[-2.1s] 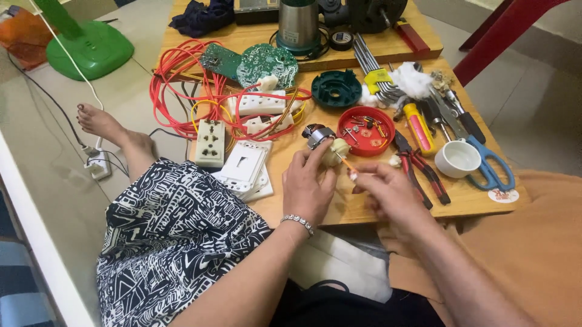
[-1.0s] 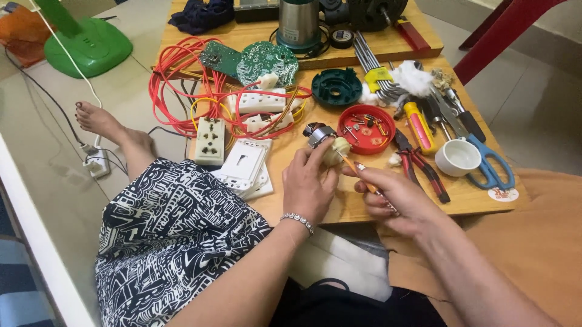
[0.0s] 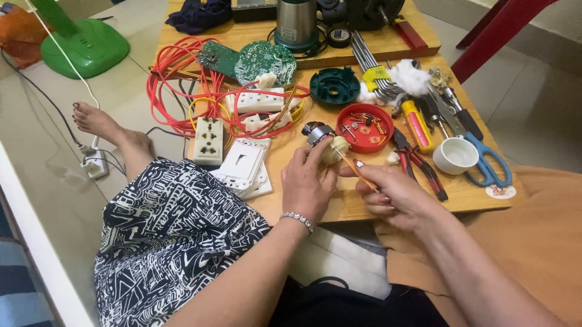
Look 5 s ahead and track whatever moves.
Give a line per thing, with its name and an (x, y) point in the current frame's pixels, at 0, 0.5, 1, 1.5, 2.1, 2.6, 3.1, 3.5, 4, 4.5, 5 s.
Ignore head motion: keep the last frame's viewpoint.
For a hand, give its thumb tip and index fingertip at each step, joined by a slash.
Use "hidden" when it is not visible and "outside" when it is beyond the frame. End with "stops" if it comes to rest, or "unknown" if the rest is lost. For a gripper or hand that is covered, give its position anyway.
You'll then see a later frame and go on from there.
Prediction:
small electric motor with cream plastic cap: (326, 142) (326, 144) (323, 143) (321, 145) (318, 147) (316, 145) stops
thin orange screwdriver: (358, 173) (375, 160) (350, 151) (350, 152) (346, 154) (359, 164) (350, 165) (348, 167) (346, 166) (349, 172) (348, 166)
left hand: (333, 170)/(331, 140) (336, 170)/(328, 142) (345, 174)/(323, 130) (335, 166)/(321, 137) (334, 167)/(322, 135) (333, 164)/(323, 133) (331, 162)/(325, 131) (332, 163)/(327, 134) stops
right hand: (355, 161)/(354, 174) (368, 155)/(361, 165) (339, 150)/(349, 136) (342, 156)/(345, 141) (337, 160)/(338, 141) (355, 172)/(354, 157) (353, 175)/(348, 164) (352, 176)/(345, 167) (351, 173)/(344, 165) (354, 166)/(346, 165) (355, 171)/(347, 176)

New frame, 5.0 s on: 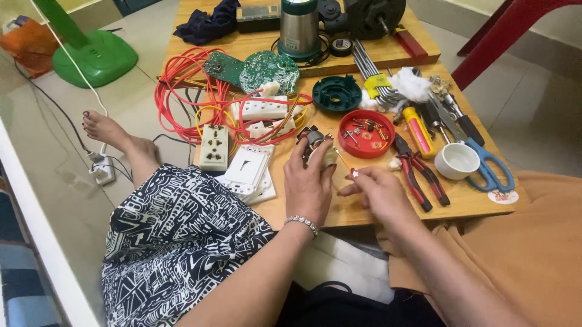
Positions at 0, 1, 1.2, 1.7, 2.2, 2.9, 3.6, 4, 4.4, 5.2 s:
right hand: (357, 175)/(349, 180) (348, 182)/(351, 169) (356, 177)/(352, 169) (349, 175)/(346, 169) (348, 172)/(351, 165) (364, 188)/(364, 161) (359, 181)/(350, 179) (353, 177)/(345, 174) (348, 183)/(349, 171) (352, 174)/(345, 179)

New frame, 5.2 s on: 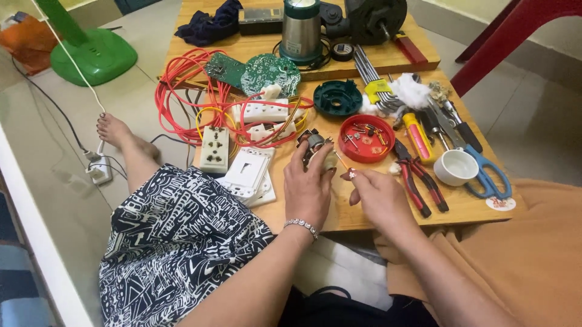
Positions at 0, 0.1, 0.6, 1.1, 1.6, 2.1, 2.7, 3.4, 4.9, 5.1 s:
thin orange screwdriver: (349, 170) (349, 169) (359, 191) (364, 179) (350, 164) (359, 172) (362, 164) (344, 183) stops
left hand: (336, 172)/(332, 144) (335, 172)/(331, 144) (334, 169)/(317, 135) (338, 173)/(331, 145) (337, 171)/(312, 140) (338, 172)/(318, 145) (340, 171)/(316, 142) (332, 173)/(323, 143) (338, 176)/(331, 148) (338, 176)/(331, 148)
right hand: (354, 176)/(346, 180) (355, 172)/(343, 179) (353, 179)/(346, 189) (354, 178)/(351, 162) (343, 175)/(340, 154) (352, 175)/(347, 160) (361, 172)/(357, 161) (347, 198)/(344, 185) (351, 196)/(345, 185) (355, 190)/(347, 180)

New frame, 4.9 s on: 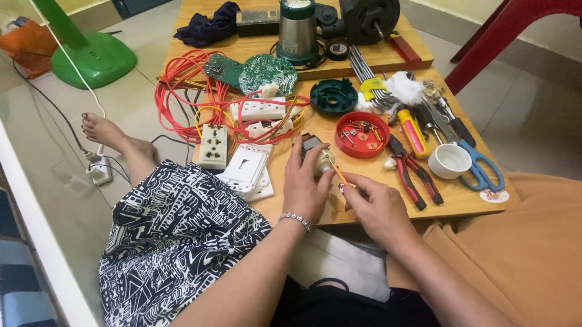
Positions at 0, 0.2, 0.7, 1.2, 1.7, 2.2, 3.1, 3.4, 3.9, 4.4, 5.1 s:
thin orange screwdriver: (343, 179) (343, 176) (344, 177) (342, 176) (341, 173) (341, 174) (347, 181) (351, 190) (339, 171) (345, 179) (358, 174)
right hand: (347, 190)/(342, 180) (351, 184)/(344, 176) (343, 190)/(349, 187) (340, 188)/(346, 188) (344, 184)/(344, 184) (347, 182)/(344, 184) (343, 189)/(348, 177) (342, 180)/(332, 175) (344, 177)/(331, 179) (343, 174)/(337, 179) (361, 190)/(354, 166)

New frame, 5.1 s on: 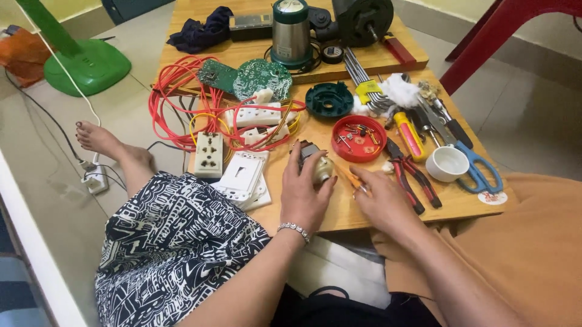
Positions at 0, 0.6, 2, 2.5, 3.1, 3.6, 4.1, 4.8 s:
small electric motor with cream plastic cap: (315, 161) (325, 166) (350, 163) (316, 162) stops
round red lid holding screws: (358, 138) (358, 138) (358, 138) (358, 138) (360, 144) (358, 154) stops
left hand: (335, 180)/(325, 151) (329, 171)/(325, 152) (345, 196)/(334, 151) (329, 174)/(308, 152) (335, 168)/(310, 154) (333, 171)/(304, 144) (331, 172)/(300, 138) (332, 176)/(299, 139)
right hand: (358, 194)/(350, 169) (340, 169)/(345, 160) (343, 164)/(364, 154) (328, 159)/(334, 141) (354, 171)/(356, 161) (374, 161)/(371, 153) (363, 162)/(366, 155) (371, 159)/(374, 147)

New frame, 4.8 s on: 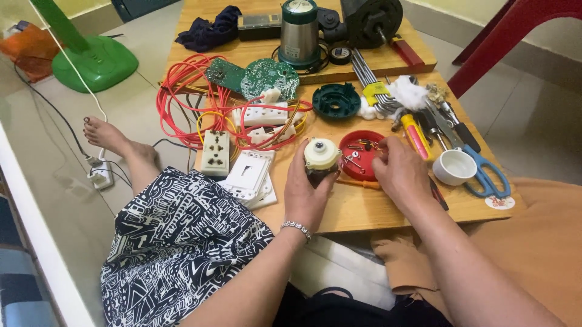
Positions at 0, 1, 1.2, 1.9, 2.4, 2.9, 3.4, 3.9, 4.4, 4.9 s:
small metal screw: hidden (362, 143) (350, 147) (347, 148) (345, 149) (350, 153) stops
left hand: (338, 176)/(305, 138) (333, 175)/(306, 136) (334, 174)/(308, 135) (334, 175)/(309, 135) (334, 176)/(309, 137) (339, 179)/(315, 139) stops
right hand: (377, 159)/(380, 148) (372, 149)/(372, 140) (359, 152)/(359, 145) (359, 149)/(359, 145) (354, 151)/(354, 148) (356, 159)/(358, 150) (356, 165)/(358, 153) (354, 168)/(357, 156) (354, 171)/(358, 151) (357, 173)/(358, 154)

